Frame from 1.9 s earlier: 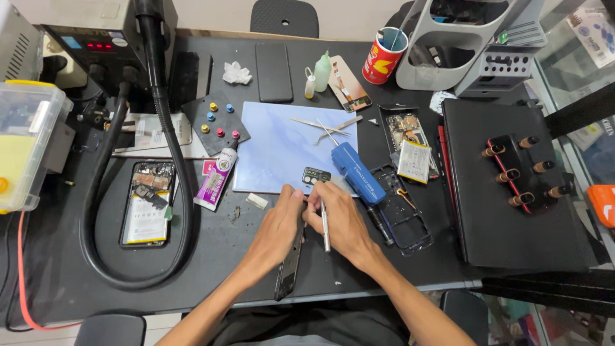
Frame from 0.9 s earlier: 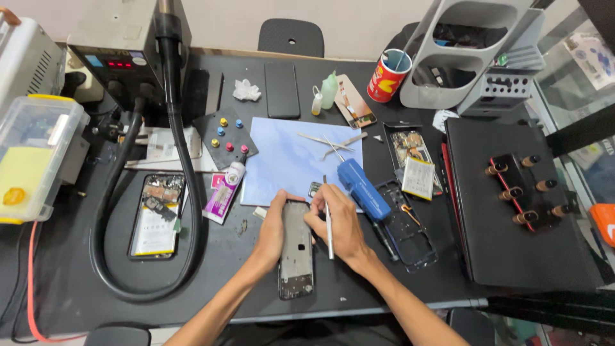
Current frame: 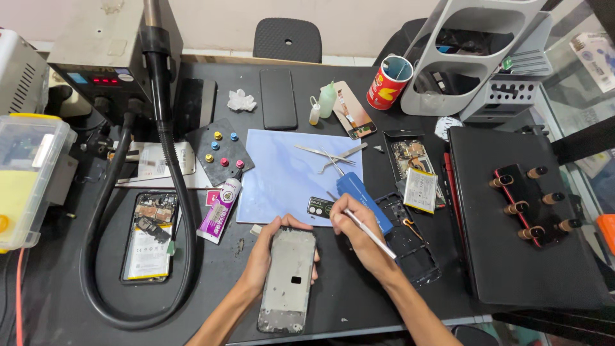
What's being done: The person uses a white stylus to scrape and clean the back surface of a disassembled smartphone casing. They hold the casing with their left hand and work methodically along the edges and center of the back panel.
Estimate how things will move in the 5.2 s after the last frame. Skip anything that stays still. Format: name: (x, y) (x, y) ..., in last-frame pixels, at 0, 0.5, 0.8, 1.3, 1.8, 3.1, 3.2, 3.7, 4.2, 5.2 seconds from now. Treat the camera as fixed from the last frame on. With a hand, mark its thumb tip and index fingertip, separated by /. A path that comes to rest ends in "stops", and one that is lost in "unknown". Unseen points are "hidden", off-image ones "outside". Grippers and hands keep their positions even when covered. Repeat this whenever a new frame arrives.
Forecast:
white stylus-like scraping tool: (365, 229) (349, 256) (353, 249) (345, 259) (338, 267) (338, 257) (338, 258) (342, 261) (352, 262) (350, 261)
left hand: (278, 216)/(307, 229) (270, 217)/(304, 224) (272, 221)/(303, 222) (285, 232)/(310, 227) (319, 253)/(315, 232) (313, 240)/(316, 230) (309, 236)/(316, 227) (273, 222)/(311, 224) (264, 218)/(311, 222) (257, 214)/(311, 219)
right hand: (335, 217)/(335, 223) (319, 237)/(326, 238) (325, 228)/(322, 228) (310, 238)/(313, 235) (311, 253)/(322, 240) (308, 246)/(323, 234) (308, 244)/(323, 234) (315, 237)/(322, 232) (319, 242)/(325, 241) (326, 235)/(319, 229)

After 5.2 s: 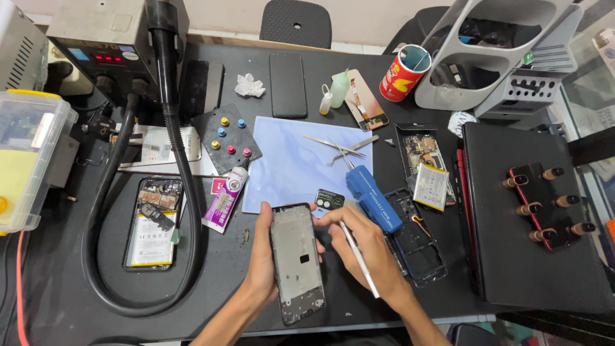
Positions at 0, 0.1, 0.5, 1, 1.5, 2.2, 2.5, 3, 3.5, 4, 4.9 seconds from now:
white stylus-like scraping tool: (357, 256) (361, 256) (345, 278) (331, 276) (327, 276) (327, 273) (326, 269) (325, 272) stops
left hand: (263, 204)/(317, 211) (261, 203)/(315, 210) (255, 202)/(309, 203) (259, 209)/(298, 208) (260, 215)/(295, 213) stops
right hand: (334, 228)/(326, 222) (336, 226)/(328, 225) (326, 254)/(324, 246) (309, 255)/(318, 252) (308, 254)/(315, 250) (307, 252)/(315, 249) (307, 250)/(315, 247) (305, 248)/(313, 246) (304, 247)/(313, 245) (306, 246)/(315, 245) (306, 251)/(314, 247)

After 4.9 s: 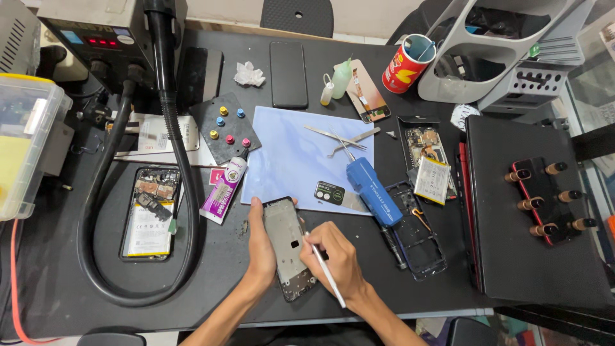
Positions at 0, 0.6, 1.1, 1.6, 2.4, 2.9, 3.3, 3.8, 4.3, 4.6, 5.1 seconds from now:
right hand: (305, 243)/(312, 239) (306, 239)/(313, 236) (305, 251)/(313, 244) (306, 253)/(314, 248) (307, 242)/(314, 240) (309, 250)/(317, 245) (311, 252)/(321, 248) (312, 253)/(313, 248) (307, 248)/(315, 241) stops

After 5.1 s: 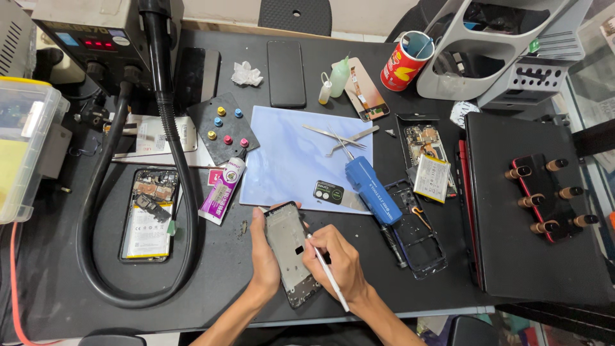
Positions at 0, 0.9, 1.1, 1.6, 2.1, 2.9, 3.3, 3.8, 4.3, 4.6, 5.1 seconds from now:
gray and black smartphone casing: (291, 253) (291, 253) (292, 254) (293, 253) (300, 260) (291, 257) (272, 258) (272, 250) (272, 252) (273, 252) (278, 261)
white stylus-like scraping tool: (326, 271) (326, 270) (326, 268) (336, 255) (338, 251) (354, 246) (352, 258) (350, 278) (348, 283) (349, 286) (349, 289)
left hand: (255, 210)/(297, 207) (255, 210)/(297, 207) (258, 211)/(298, 209) (255, 211)/(299, 207) (271, 216)/(308, 214) (299, 232)/(305, 220) (295, 247)/(280, 218) (303, 250)/(284, 214) (305, 258)/(284, 213) (305, 257)/(285, 214) (310, 262)/(288, 219)
right hand: (307, 245)/(315, 240) (307, 244)/(314, 239) (306, 244)/(314, 239) (318, 230)/(321, 221) (314, 224)/(319, 226) (336, 222)/(340, 216) (330, 240)/(337, 238) (328, 260)/(338, 255) (326, 265)/(335, 261) stops

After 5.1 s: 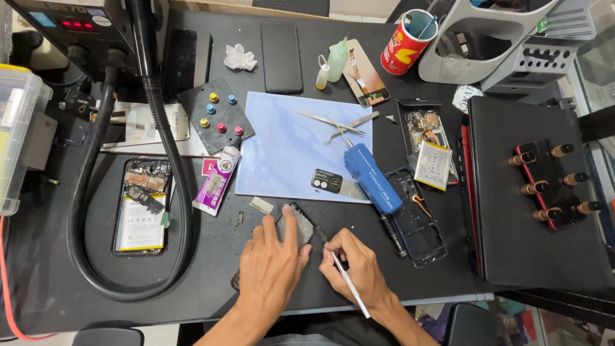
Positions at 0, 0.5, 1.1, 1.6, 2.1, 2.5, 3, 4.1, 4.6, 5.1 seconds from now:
gray and black smartphone casing: (275, 250) (275, 251) (270, 238) (273, 246) (273, 245) (270, 240) (269, 237) stops
white stylus-like scraping tool: (347, 278) (343, 283) (341, 273) stops

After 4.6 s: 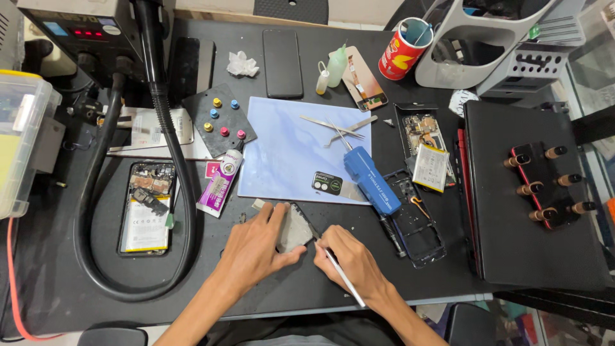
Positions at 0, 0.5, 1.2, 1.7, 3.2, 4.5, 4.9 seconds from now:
white stylus-like scraping tool: (339, 272) (342, 272) (346, 275) (344, 270) (352, 278) stops
right hand: (318, 250)/(325, 245) (321, 251)/(328, 246) (323, 252)/(330, 247) (321, 248)/(329, 244) (333, 256)/(340, 249) (331, 262)/(342, 257) (331, 261)/(340, 257)

